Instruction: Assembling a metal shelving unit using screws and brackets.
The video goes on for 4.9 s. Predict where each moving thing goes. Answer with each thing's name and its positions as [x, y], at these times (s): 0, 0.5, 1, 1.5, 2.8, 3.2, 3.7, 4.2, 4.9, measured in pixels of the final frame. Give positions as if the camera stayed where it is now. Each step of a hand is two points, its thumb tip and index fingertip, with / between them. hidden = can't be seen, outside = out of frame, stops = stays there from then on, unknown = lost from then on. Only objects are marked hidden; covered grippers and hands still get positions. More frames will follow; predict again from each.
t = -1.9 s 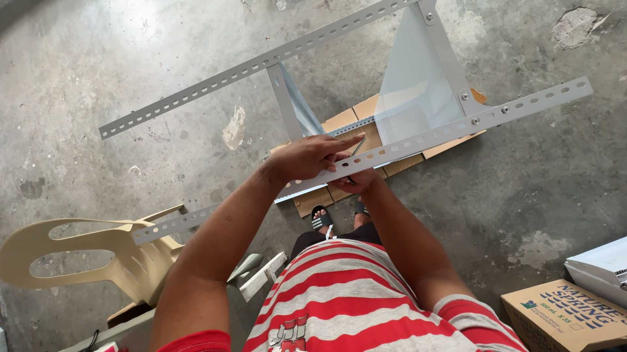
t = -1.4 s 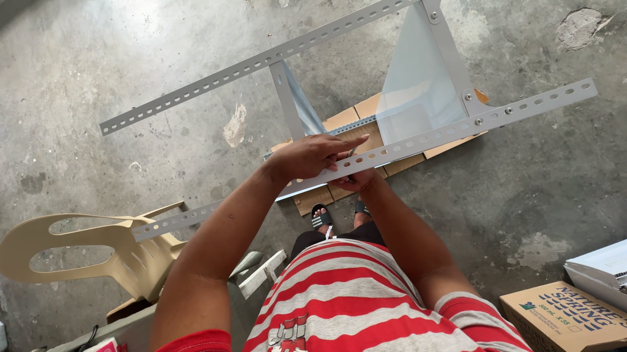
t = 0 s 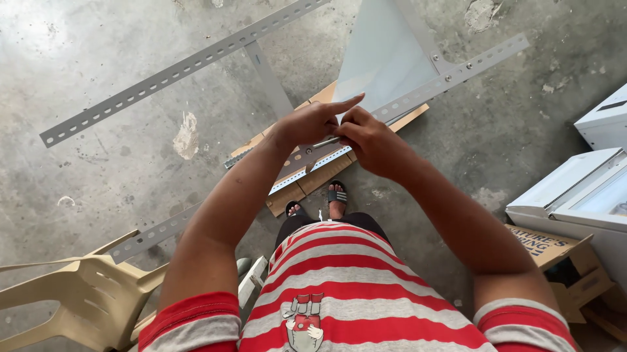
small metal socket wrench: [326, 143] [323, 164] [317, 152] [310, 141] [362, 132] [362, 139] [252, 170] [214, 319] [203, 320]
left hand: [340, 126]/[362, 92] [351, 121]/[368, 94] [349, 128]/[369, 96] [348, 132]/[369, 94] [334, 125]/[365, 93] [315, 114]/[335, 84] [211, 190]/[180, 159] [209, 334]/[186, 324] outside
right hand: [343, 140]/[336, 132] [336, 147]/[333, 145] [334, 152]/[331, 154] [331, 140]/[332, 132] [369, 139]/[364, 141] [374, 137]/[365, 144] [260, 172]/[240, 166] [209, 315]/[214, 316] [204, 324]/[204, 322]

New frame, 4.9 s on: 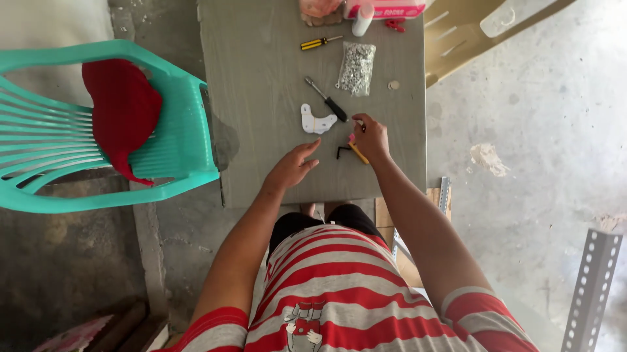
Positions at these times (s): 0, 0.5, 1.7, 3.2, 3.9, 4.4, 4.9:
small metal socket wrench: [359, 122] hidden [378, 104] [372, 114] [494, 237] [590, 313] outside
small silver bolt: hidden hidden hidden [357, 111] [490, 216] outside outside
left hand: [317, 164]/[318, 139] [314, 152]/[315, 129] [313, 146]/[315, 125] [328, 142]/[333, 116] [540, 228]/[612, 231] outside outside
right hand: [354, 125]/[353, 119] [350, 89]/[366, 79] [342, 96]/[343, 90] [360, 107]/[361, 105] [530, 218]/[525, 209] [618, 318]/[618, 308] outside

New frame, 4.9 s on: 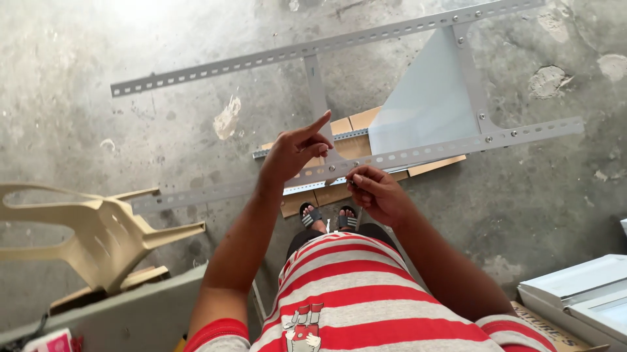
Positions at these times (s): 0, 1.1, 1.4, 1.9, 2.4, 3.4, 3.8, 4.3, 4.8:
small metal socket wrench: [353, 184] [343, 139] [343, 137] [346, 134] [345, 134] [343, 134] [350, 137] [347, 142] [339, 136]
small silver bolt: [348, 180] [326, 148] [326, 147] [329, 145] [327, 145] [326, 142] [329, 144] [326, 146] [325, 147]
left hand: [327, 148]/[327, 110] [311, 150]/[310, 106] [311, 150]/[307, 106] [312, 151]/[308, 107] [312, 151]/[309, 107] [311, 149]/[307, 104] [313, 151]/[312, 106] [314, 155]/[319, 112] [315, 157]/[321, 114]
right hand: [360, 175]/[352, 175] [330, 149]/[331, 145] [329, 147]/[330, 143] [330, 146]/[331, 142] [329, 145]/[334, 142] [326, 142]/[330, 135] [336, 145]/[334, 139] [332, 147]/[329, 142] [322, 143]/[335, 136]

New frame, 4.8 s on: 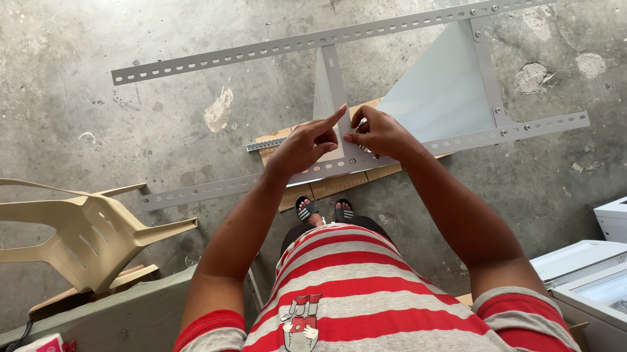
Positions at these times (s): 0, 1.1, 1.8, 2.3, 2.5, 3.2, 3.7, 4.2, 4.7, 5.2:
small metal socket wrench: [361, 127] [358, 146] [363, 144] [367, 146] [365, 151] [370, 140] [372, 138] [348, 145] [349, 160] [349, 162]
left hand: [337, 150]/[346, 105] [338, 148]/[347, 105] [337, 152]/[344, 120] [338, 160]/[343, 126] [337, 159]/[340, 125] [354, 145]/[347, 97] [347, 141]/[342, 98] [334, 159]/[329, 118] [332, 160]/[322, 116] [332, 160]/[322, 114]
right hand: [344, 135]/[355, 127] [342, 141]/[349, 142] [348, 143]/[349, 141] [353, 147]/[351, 143] [352, 148]/[352, 145] [351, 149]/[349, 137] [353, 141]/[353, 136] [343, 158]/[342, 157] [337, 154]/[329, 152] [336, 154]/[333, 154]

